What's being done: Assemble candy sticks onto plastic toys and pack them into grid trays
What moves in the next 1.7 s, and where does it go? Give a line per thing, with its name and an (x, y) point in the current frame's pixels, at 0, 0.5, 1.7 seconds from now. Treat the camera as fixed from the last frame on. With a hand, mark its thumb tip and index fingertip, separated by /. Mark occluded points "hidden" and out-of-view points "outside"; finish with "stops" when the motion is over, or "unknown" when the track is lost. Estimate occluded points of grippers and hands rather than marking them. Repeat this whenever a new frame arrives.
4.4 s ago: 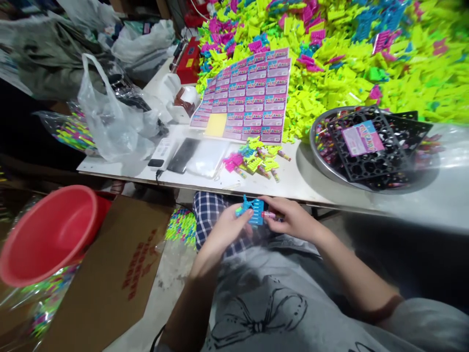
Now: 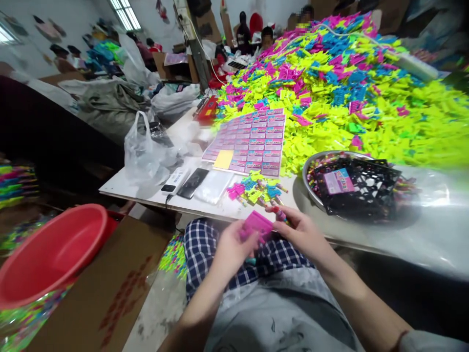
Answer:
pink plastic toy: (256, 226) hidden (244, 227)
candy stick: (281, 215) (268, 247) hidden
right hand: (271, 223)/(266, 213) (273, 246)/(262, 235) (255, 244)/(248, 245)

